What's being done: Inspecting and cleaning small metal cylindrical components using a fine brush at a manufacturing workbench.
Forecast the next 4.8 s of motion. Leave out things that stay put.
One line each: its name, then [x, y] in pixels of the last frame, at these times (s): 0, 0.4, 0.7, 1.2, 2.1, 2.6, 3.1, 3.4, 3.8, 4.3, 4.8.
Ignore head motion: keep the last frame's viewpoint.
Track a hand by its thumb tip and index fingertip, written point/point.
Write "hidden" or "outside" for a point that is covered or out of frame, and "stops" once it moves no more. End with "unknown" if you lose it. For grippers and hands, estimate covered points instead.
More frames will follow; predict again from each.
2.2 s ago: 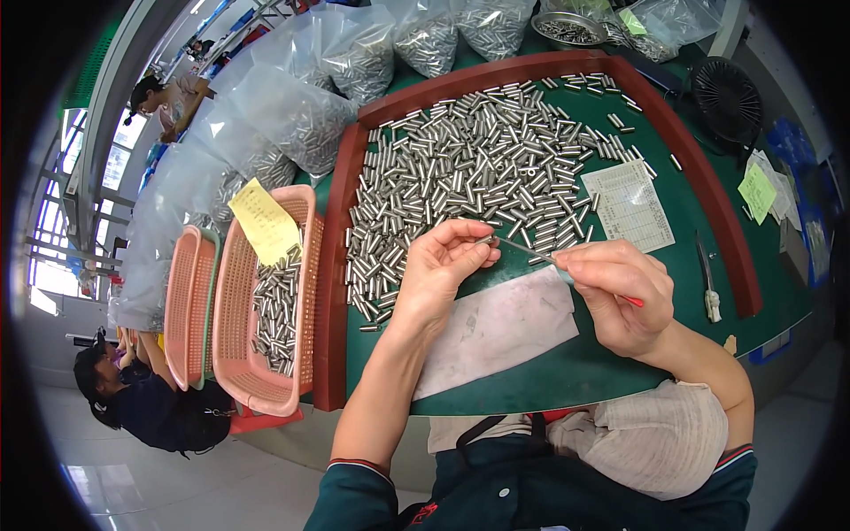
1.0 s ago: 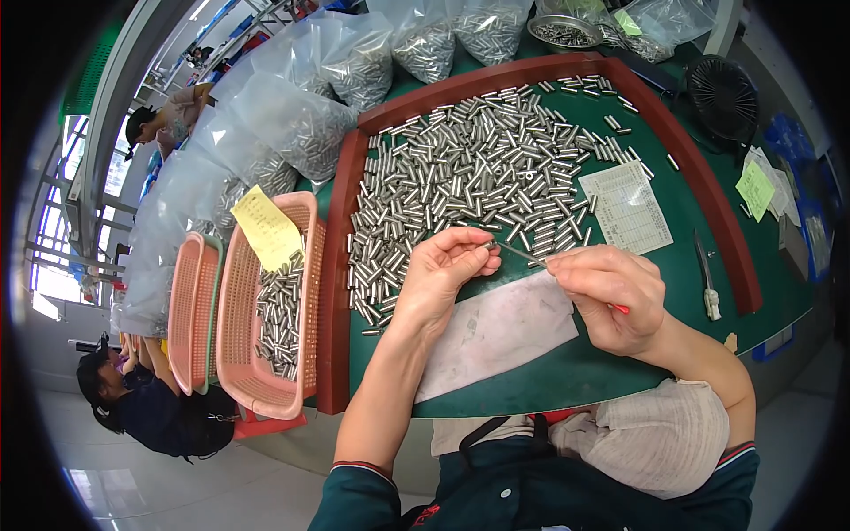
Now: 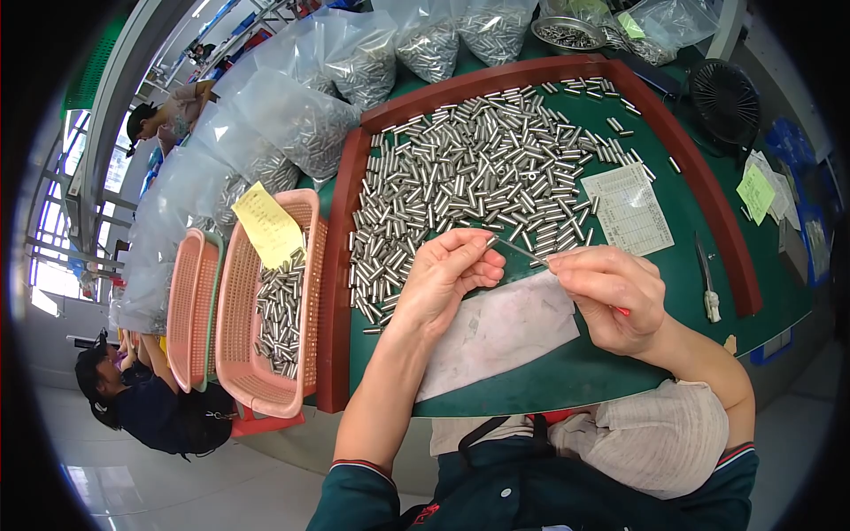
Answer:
thin red-handled metal tool: [559, 273] [531, 276] [533, 302] [568, 262] [571, 264] [571, 265] [586, 239] [583, 249] [599, 226] [589, 231] [584, 263]
small metal cylinder: [490, 242] [493, 236] [452, 216] [486, 238] [490, 236] [496, 242] [503, 244] [497, 242] [495, 244] [498, 246] [475, 228]
left hand: [475, 238]/[487, 238] [484, 241]/[484, 234] [446, 222]/[446, 213] [482, 244]/[484, 230] [483, 240]/[496, 233] [485, 244]/[503, 241] [489, 246]/[505, 242] [488, 243]/[503, 244] [484, 245]/[498, 246] [487, 248]/[501, 248] [465, 236]/[469, 227]
right hand: [557, 284]/[560, 275] [545, 308]/[537, 304] [560, 354]/[550, 342] [565, 269]/[569, 259] [568, 277]/[571, 267] [564, 274]/[571, 265] [589, 240]/[588, 231] [586, 251]/[588, 243] [618, 217]/[610, 206] [607, 219]/[597, 209] [583, 247]/[578, 239]

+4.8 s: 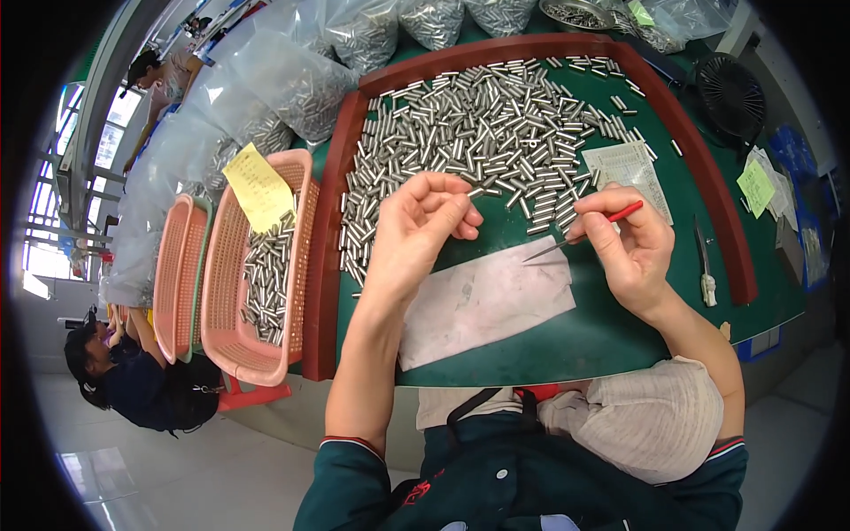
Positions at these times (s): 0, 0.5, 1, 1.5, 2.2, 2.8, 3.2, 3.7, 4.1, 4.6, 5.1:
thin red-handled metal tool: [584, 232] [570, 225] [566, 225] [562, 230] [558, 238] [556, 242] [536, 265] [539, 267] [518, 270] [569, 274] [578, 271]
small metal cylinder: [473, 192] [473, 246] [471, 243] [471, 243] [467, 242] [464, 240] [460, 237] [461, 235] [468, 235] [491, 245] [469, 237]
left hand: [463, 199]/[467, 192] [453, 241]/[468, 241] [452, 237]/[467, 238] [452, 237]/[467, 240] [448, 237]/[464, 238] [446, 236]/[462, 237] [442, 233]/[457, 233] [442, 234]/[457, 232] [455, 237]/[461, 229] [480, 253]/[481, 241] [454, 240]/[461, 232]
right hand: [584, 216]/[579, 207] [600, 213]/[590, 200] [589, 220]/[580, 208] [577, 227]/[571, 216] [563, 240]/[562, 230] [564, 244]/[565, 239] [550, 277]/[546, 277] [538, 285]/[540, 278] [532, 304]/[530, 302] [529, 286]/[543, 267] [554, 270]/[551, 261]

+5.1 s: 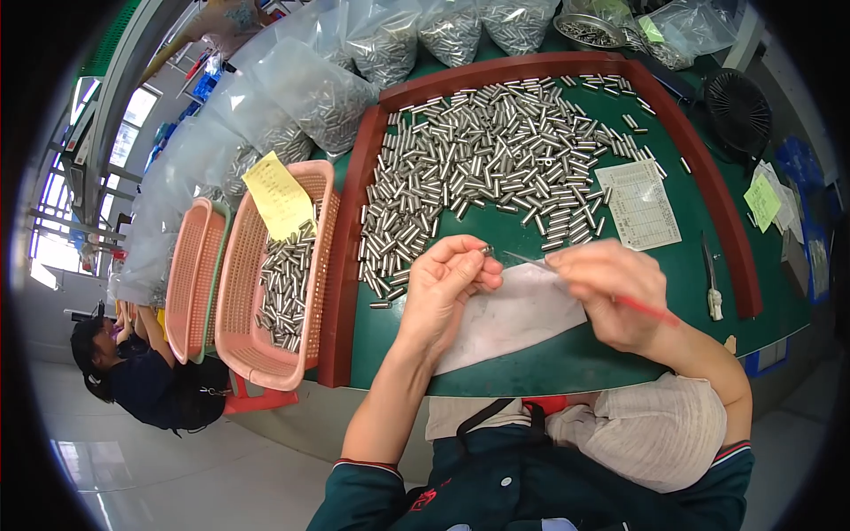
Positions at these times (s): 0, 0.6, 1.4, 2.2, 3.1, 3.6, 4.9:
thin red-handled metal tool: [590, 284] [586, 242] [586, 243] [587, 240] [563, 294] [577, 269] [585, 251]
small metal cylinder: [485, 251] [496, 261] [498, 263] [500, 263] [507, 265] [467, 255] [425, 414]
left hand: [470, 254]/[477, 246] [482, 262]/[491, 257] [486, 263]/[493, 260] [491, 265]/[497, 261] [494, 267]/[499, 262] [455, 260]/[455, 253] [412, 419]/[422, 413]
right hand: [567, 283]/[564, 275] [572, 239]/[553, 242] [568, 242]/[551, 250] [566, 238]/[554, 249] [535, 291]/[543, 283] [542, 273]/[555, 273] [567, 253]/[562, 253]

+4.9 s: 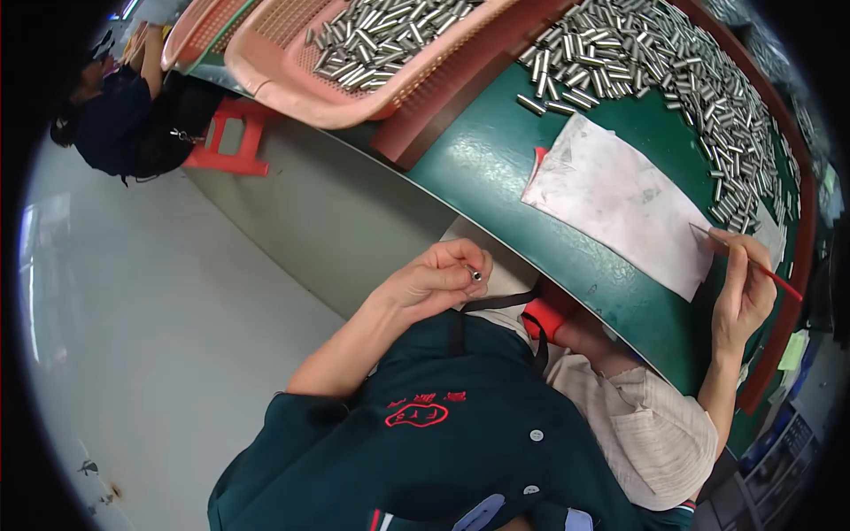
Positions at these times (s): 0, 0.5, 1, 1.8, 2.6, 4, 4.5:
small metal cylinder: [475, 275] [480, 271] [488, 275] hidden [724, 132] hidden hidden
left hand: [457, 271]/[470, 270] [466, 271]/[481, 269] [472, 275]/[484, 273] [703, 237]/[714, 216] [721, 98]/[718, 123] [683, 86]/[688, 52] [645, 16]/[643, 8]
right hand: [734, 245]/[726, 238] [737, 247]/[729, 239] [735, 242]/[729, 238] [720, 238]/[720, 247] stops

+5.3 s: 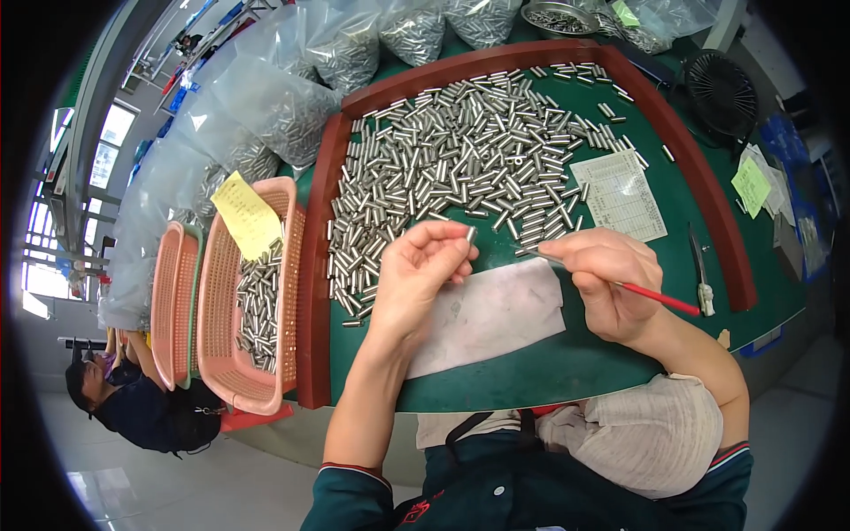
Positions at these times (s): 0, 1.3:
thin red-handled metal tool: [608, 280] [572, 312]
small metal cylinder: [470, 236] [503, 264]
left hand: [457, 240]/[460, 235] [491, 272]/[504, 266]
right hand: [555, 269]/[559, 262] [525, 309]/[541, 283]

